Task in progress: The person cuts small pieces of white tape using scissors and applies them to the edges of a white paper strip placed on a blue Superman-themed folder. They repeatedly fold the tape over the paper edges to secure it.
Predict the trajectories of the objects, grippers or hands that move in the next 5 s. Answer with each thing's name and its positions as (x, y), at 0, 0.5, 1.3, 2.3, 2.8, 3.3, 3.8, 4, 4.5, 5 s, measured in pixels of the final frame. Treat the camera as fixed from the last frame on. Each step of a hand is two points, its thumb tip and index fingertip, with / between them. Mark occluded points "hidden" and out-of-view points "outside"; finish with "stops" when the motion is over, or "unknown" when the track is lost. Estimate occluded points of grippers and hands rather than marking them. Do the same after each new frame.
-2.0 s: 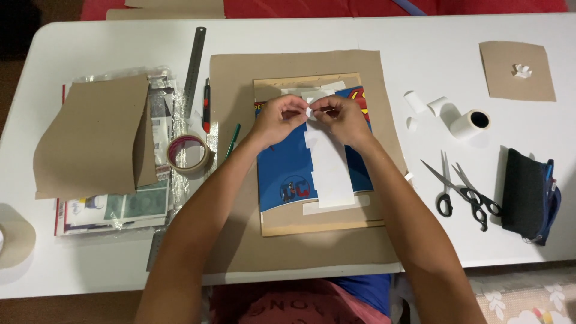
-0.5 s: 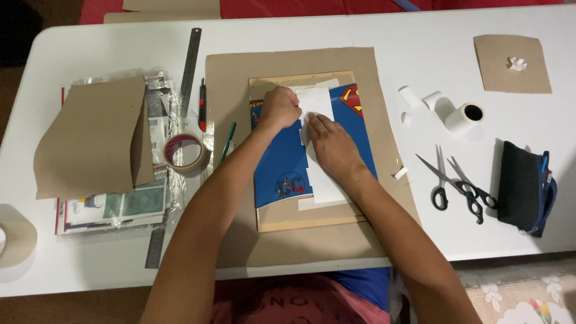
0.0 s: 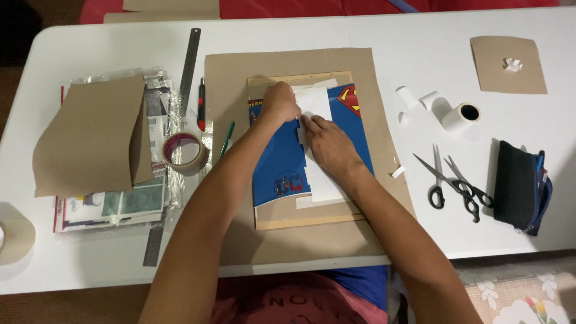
left hand: (297, 114)/(293, 105) (297, 110)/(288, 106) (299, 106)/(289, 98) (302, 118)/(293, 100) (301, 108)/(284, 95) (325, 119)/(326, 108) (330, 139)/(326, 112) stops
right hand: (314, 140)/(307, 128) (316, 141)/(308, 130) (315, 140)/(308, 130) (319, 141)/(313, 131) (319, 156)/(310, 146) (318, 185)/(312, 173) (291, 211)/(308, 178) (282, 215)/(306, 176) (284, 216)/(306, 179) (356, 195)/(366, 180)

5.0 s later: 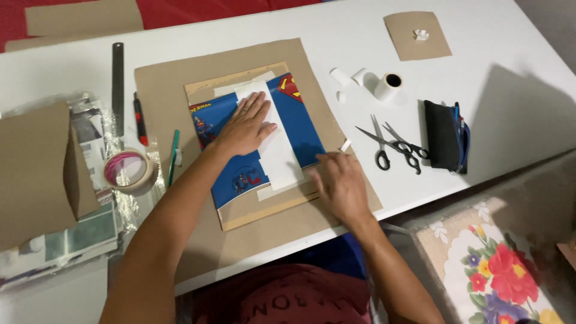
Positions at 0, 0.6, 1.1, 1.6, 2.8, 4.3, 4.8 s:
small white tape piece: (346, 145) (335, 126) (322, 145) (326, 167) (314, 168) (300, 151) (299, 153)
left hand: (276, 127)/(269, 104) (311, 143)/(312, 125) (319, 146)/(320, 140) (319, 172)/(323, 170) (303, 171)/(304, 171) (299, 147)/(298, 137) (300, 158)/(298, 146)
right hand: (310, 172)/(317, 157) (337, 134)/(338, 133) (319, 156)/(320, 146) (338, 159)/(333, 161) (337, 156)/(339, 152) (306, 154)/(300, 146) (304, 176)/(305, 168)

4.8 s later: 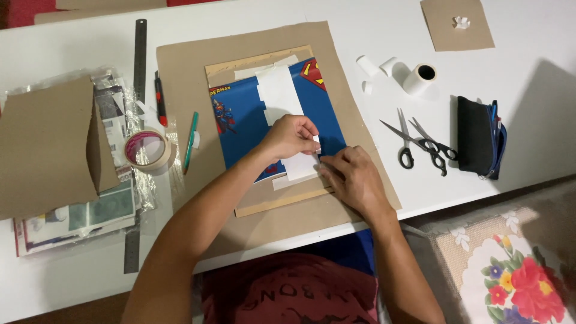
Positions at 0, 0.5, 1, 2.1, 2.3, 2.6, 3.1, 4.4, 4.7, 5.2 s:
left hand: (317, 149)/(317, 136) (314, 148)/(315, 136) (315, 147)/(316, 135) (316, 151)/(318, 131) (316, 153)/(317, 130) (317, 153)/(314, 134) (315, 142)/(310, 131) (315, 134)/(302, 128) (318, 147)/(305, 142) (318, 148)/(305, 143)
right hand: (321, 168)/(322, 159) (307, 188)/(310, 167) (270, 210)/(291, 166) stops

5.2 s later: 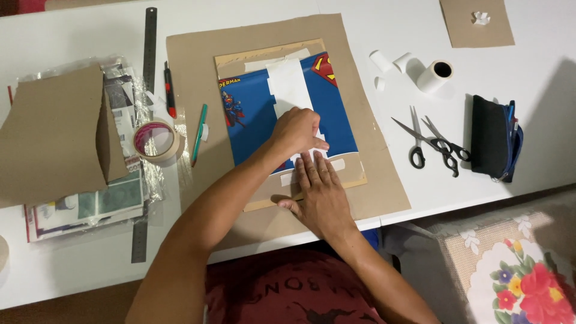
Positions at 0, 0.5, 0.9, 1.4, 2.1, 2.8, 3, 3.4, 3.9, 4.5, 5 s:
small white paper scrap: (380, 83) (380, 83) (380, 83) (380, 83) (380, 83) (349, 101) (324, 133) (148, 81) (137, 92) (147, 95) (154, 97)
curled white label piece: (402, 61) (402, 61) (402, 61) (402, 61) (402, 61) (402, 61) (402, 61) (402, 61) hidden hidden (319, 114)
left hand: (326, 145)/(313, 139) (324, 141)/(311, 133) (324, 137)/(313, 127) (319, 137)/(317, 110) (325, 118)/(304, 88) (341, 118)/(335, 93) (324, 128)/(325, 124) (162, 82)/(160, 74) (130, 88)/(136, 85) (157, 88)/(154, 77) (313, 147)/(307, 121)
right hand: (275, 202)/(297, 162) (275, 203)/(298, 162) (275, 202)/(298, 162) (276, 212)/(296, 164) (382, 97)/(393, 86) (340, 115)/(354, 93) (318, 145)/(328, 122) (384, 80)/(390, 65) (396, 72)/(393, 68) (394, 67)/(408, 42) (318, 138)/(321, 84)

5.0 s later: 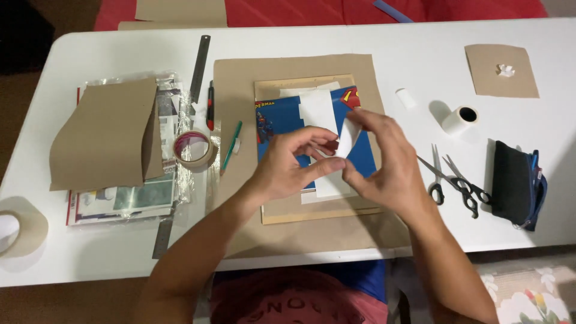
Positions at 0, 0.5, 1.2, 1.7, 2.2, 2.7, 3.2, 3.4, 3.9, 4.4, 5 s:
small white paper scrap: (198, 108) (198, 108) (198, 108) (198, 108) (198, 108) (200, 111) (203, 114) (204, 114) (199, 106) (274, 131) (314, 145)
curled white label piece: (347, 138) (302, 157) (259, 176) (139, 174) (153, 183) (239, 205) stops
narrow white backing paper scrap: (237, 145) (237, 145) (237, 145) (237, 145) (237, 145) (237, 145) (245, 148) (249, 150) (259, 153) (273, 135) (313, 147)
left hand: (341, 166)/(337, 142) (291, 159)/(294, 149) (261, 185)/(264, 185) (145, 182)/(130, 177) (157, 191)/(139, 182) (196, 125)/(202, 109) (202, 120)/(204, 111) (206, 117)/(207, 115) (200, 106)/(202, 105) (269, 139)/(269, 131) (300, 158)/(301, 147)
right hand: (345, 159)/(355, 110) (404, 154)/(416, 132) (459, 201)/(463, 181) (436, 201)/(452, 193) (426, 203)/(447, 190) (338, 186)/(343, 173) (239, 159)/(239, 142) (238, 150)/(239, 144) (255, 153)/(255, 149) (270, 146)/(275, 131) (303, 149)/(311, 149)

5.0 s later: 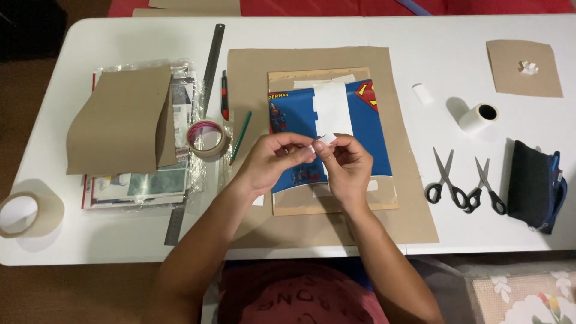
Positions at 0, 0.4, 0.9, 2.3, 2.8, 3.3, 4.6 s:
small white paper scrap: (326, 140) (327, 144) (336, 146) (543, 76) (537, 65) (529, 66) (529, 66)
curled white label piece: (258, 200) (258, 200) (258, 200) hidden hidden (243, 201) (253, 194)
narrow white backing paper scrap: (325, 141) (327, 145) (336, 146) (543, 76) (536, 65) (524, 68) (524, 68)
left hand: (311, 152)/(313, 141) (315, 151)/(317, 142) (327, 148)/(329, 143) unknown
right hand: (314, 144)/(323, 144) (320, 148)/(332, 135) (331, 150)/(336, 141) (543, 76)/(551, 75) (533, 60)/(552, 58) outside (448, 201)/(461, 185)

